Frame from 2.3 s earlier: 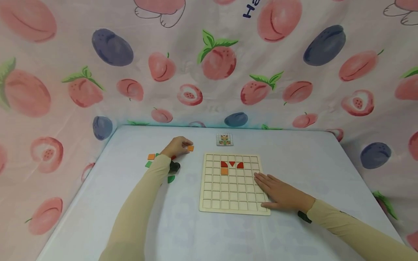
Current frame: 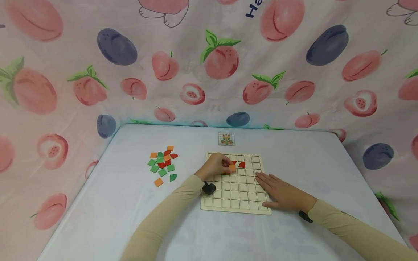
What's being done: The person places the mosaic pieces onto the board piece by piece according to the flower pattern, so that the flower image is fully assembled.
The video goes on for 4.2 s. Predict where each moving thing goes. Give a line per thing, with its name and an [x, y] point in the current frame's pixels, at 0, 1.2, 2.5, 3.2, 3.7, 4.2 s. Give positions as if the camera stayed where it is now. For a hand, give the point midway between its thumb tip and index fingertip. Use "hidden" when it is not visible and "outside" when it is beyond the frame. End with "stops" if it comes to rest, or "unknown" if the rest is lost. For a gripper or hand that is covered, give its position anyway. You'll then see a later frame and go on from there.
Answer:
left hand: [234, 168] [234, 170] [181, 146] [172, 147] [177, 146] [179, 148]

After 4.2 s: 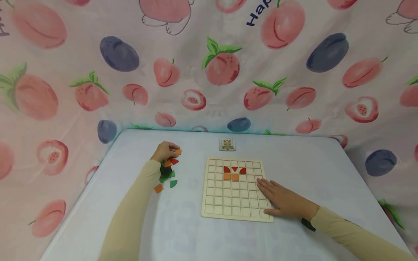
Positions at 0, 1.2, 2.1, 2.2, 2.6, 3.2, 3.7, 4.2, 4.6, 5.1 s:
orange square tile: [178, 152] [190, 152] [225, 164] [228, 167] [239, 173] [243, 177] stops
left hand: [180, 153] [191, 153] [226, 166] [229, 168] [241, 174] [244, 177] [244, 178] [243, 177] [243, 176] [236, 173]

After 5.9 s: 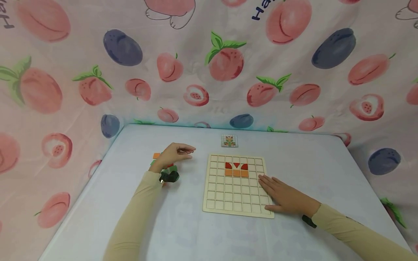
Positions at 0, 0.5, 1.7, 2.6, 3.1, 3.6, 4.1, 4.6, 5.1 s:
orange square tile: [157, 155] [157, 155] [157, 156] [155, 155] [153, 154] [177, 153] [211, 166] [229, 173] [236, 179]
left hand: [194, 153] [170, 147] [158, 155] [156, 156] [155, 154] [178, 154] [212, 167] [229, 174] [237, 180]

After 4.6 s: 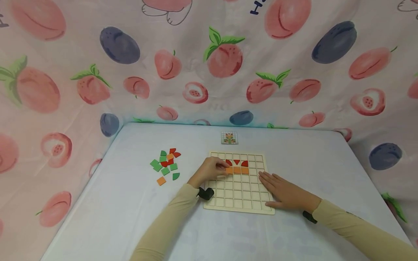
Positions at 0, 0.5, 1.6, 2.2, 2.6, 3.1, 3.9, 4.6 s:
orange square tile: [229, 170] [236, 176] stops
green quarter-circle tile: [163, 153] [163, 153] [163, 153] [163, 153] [163, 153] [163, 153] [161, 152] [154, 155]
left hand: [230, 171] [237, 177] [236, 176] [209, 162] [183, 153] [166, 150] [163, 152] [154, 157]

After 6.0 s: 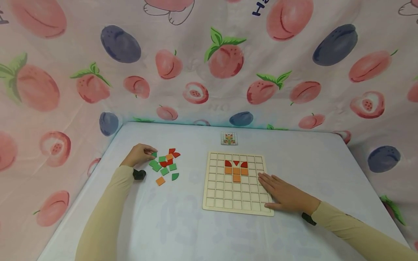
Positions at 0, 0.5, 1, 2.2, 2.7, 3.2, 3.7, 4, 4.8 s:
green quarter-circle tile: [154, 154] [153, 156] [153, 156] [156, 156] [177, 152] [199, 159] [220, 171] [226, 174] [229, 177]
left hand: [158, 156] [155, 157] [154, 157] [158, 156] [179, 152] [201, 159] [222, 171] [228, 174] [230, 177]

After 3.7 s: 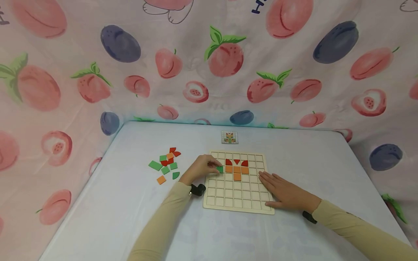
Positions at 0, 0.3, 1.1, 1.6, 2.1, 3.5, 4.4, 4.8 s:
green quarter-circle tile: [220, 170] [227, 173] [230, 176] stops
green quarter-circle tile: [176, 175] [176, 175] [176, 175] [176, 175] [176, 175] [176, 175] [188, 171] [189, 171]
left hand: [222, 169] [228, 173] [231, 176] [230, 176] [228, 174] [179, 175] [191, 172] [190, 172]

